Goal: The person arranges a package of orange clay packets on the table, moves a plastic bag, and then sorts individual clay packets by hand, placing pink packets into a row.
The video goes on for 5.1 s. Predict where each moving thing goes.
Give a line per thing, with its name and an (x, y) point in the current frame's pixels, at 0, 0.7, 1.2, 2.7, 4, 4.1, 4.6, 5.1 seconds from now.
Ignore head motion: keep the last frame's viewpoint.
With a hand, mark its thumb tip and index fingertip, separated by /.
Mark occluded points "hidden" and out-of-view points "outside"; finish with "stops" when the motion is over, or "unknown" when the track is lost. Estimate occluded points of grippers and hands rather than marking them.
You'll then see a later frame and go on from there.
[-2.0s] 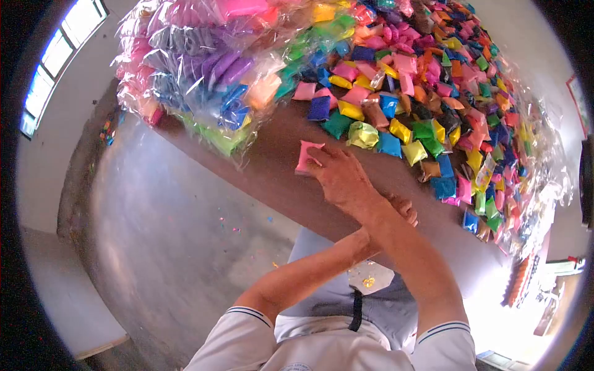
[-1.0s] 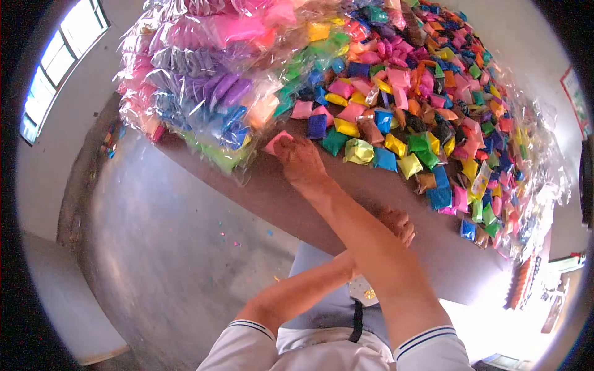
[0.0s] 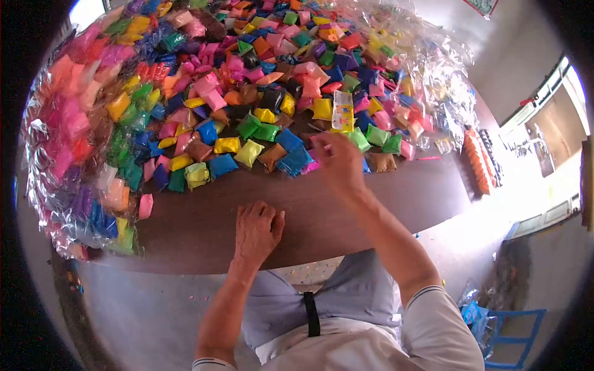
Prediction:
bright pink clay packet: hidden (312, 179) (261, 197) (165, 212) (160, 207) stops
light pink clay packet: (163, 163) (163, 163) (163, 163) (163, 163) (163, 163) (163, 163) (159, 152) (214, 149)
left hand: (279, 214)/(272, 219) (279, 212)/(269, 215) (262, 208)/(266, 211) (284, 223)/(278, 216) (278, 219)/(272, 202) (279, 218)/(273, 203) (274, 213)/(269, 207) (257, 207)/(259, 217)
right hand: (316, 145)/(318, 141) (325, 176)/(321, 171) (270, 205)/(262, 201) (165, 206)/(173, 202) (154, 159)/(157, 153) (157, 162)/(162, 154) (155, 157)/(165, 147) (210, 150)/(212, 142)

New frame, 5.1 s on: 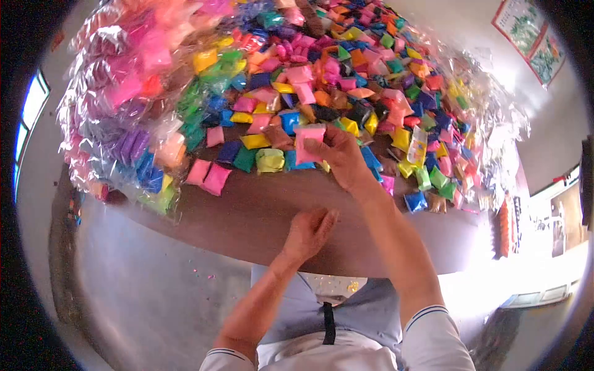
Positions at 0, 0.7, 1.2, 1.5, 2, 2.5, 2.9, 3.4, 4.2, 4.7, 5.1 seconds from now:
light pink clay packet: (309, 144) (327, 200) (337, 212) (341, 210) (338, 205) (339, 204) (324, 173) (238, 187) stops
left hand: (333, 213)/(327, 222) (328, 209)/(332, 220) (338, 215)/(341, 219) (331, 211)/(335, 221) (335, 210)/(331, 216) (333, 209)/(331, 212) (341, 223)/(336, 222) (340, 242)/(344, 223) (343, 244)/(346, 225) (344, 242)/(348, 223) (344, 237)/(341, 225)
right hand: (307, 143)/(307, 135) (346, 226)/(342, 207) (350, 208)/(342, 211) (353, 210)/(345, 208) (339, 224)/(338, 204) (347, 220)/(341, 207) (329, 181)/(336, 183) (240, 190)/(249, 197) (237, 188)/(240, 179) (233, 192)/(234, 184) (235, 160)/(239, 159)

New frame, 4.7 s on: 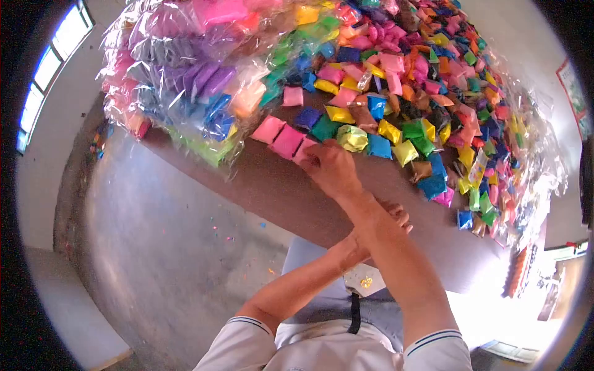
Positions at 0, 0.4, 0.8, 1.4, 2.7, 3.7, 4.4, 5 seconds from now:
pink clay packet: (293, 96) (293, 96) (292, 96) (339, 97) (424, 216) (426, 218) (434, 206) (341, 171)
left hand: (399, 240)/(407, 222) (407, 235)/(408, 224) (404, 230)/(409, 216) (395, 215)/(393, 217) (414, 226)/(409, 217) (418, 227)/(412, 220) (408, 228)/(399, 229) (402, 233)/(404, 221)
right hand: (307, 161)/(309, 154) (320, 128)/(323, 128) (296, 95)/(308, 93) (339, 104)/(353, 107) (426, 220)/(420, 217) (422, 221)/(414, 219) (433, 208)/(431, 197) (339, 165)/(337, 150)

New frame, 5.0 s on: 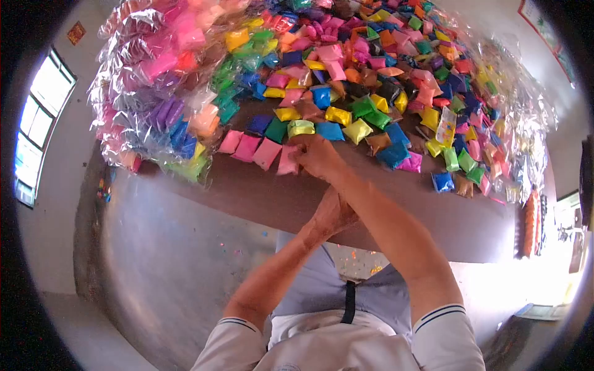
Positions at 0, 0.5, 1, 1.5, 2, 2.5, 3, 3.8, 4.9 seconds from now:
pink clay packet: (484, 185) (484, 185) (484, 185) (484, 185) (484, 185) (484, 185) (484, 185) (480, 207) (386, 260)
left hand: (368, 207)/(368, 196) (372, 201)/(373, 194) (367, 273)/(359, 274) (362, 290)/(355, 290) (357, 280)/(349, 281) (359, 281)/(352, 281) (363, 276)/(356, 276) (362, 276)/(352, 275) (380, 271)/(378, 265)
right hand: (290, 156)/(288, 144) (307, 145)/(308, 140) (318, 183)/(318, 155) (267, 238)/(268, 221) (294, 173)/(298, 159) (305, 187)/(306, 180) (493, 192)/(493, 188) (473, 211)/(481, 205) (391, 268)/(384, 264)

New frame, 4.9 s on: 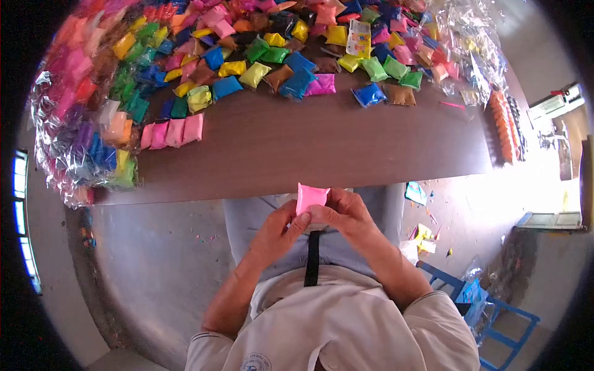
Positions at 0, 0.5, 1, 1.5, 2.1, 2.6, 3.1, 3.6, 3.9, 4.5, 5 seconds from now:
pink clay packet: (312, 199) (308, 198) (298, 152) (216, 125) stops
pink clay packet: (403, 55) (403, 55) (403, 55) (403, 55) (403, 55) (403, 55) (403, 55) (405, 56) (403, 46) (352, 89) (303, 131)
left hand: (308, 213)/(312, 207) (306, 212)/(309, 213) (280, 192)/(286, 208) (209, 147)/(217, 165) (234, 157)/(227, 169) stops
right hand: (317, 207)/(311, 204) (314, 202)/(307, 206) (304, 155)/(308, 138) (214, 124)/(219, 105) (219, 126)/(219, 123) (312, 90)/(310, 86) (400, 52)/(409, 46) (413, 64)/(416, 49) (408, 52)/(408, 47) (355, 84)/(352, 84) (299, 133)/(311, 116)

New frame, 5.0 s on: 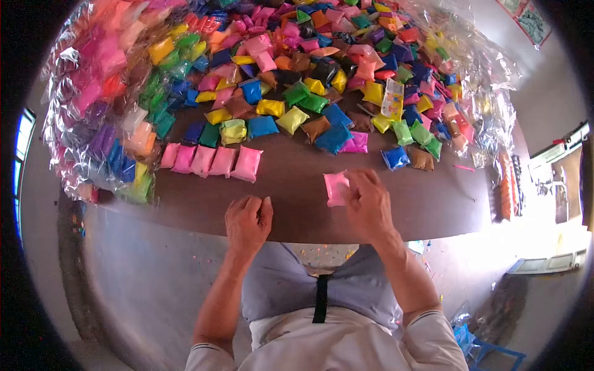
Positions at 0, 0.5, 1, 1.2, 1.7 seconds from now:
pink clay packet: (337, 188) (314, 193) (276, 198) (280, 195) (275, 164)
right hand: (336, 192)/(349, 177) (312, 194)/(322, 181) (280, 201)/(282, 199) (282, 195)/(287, 195) (281, 162)/(287, 142)

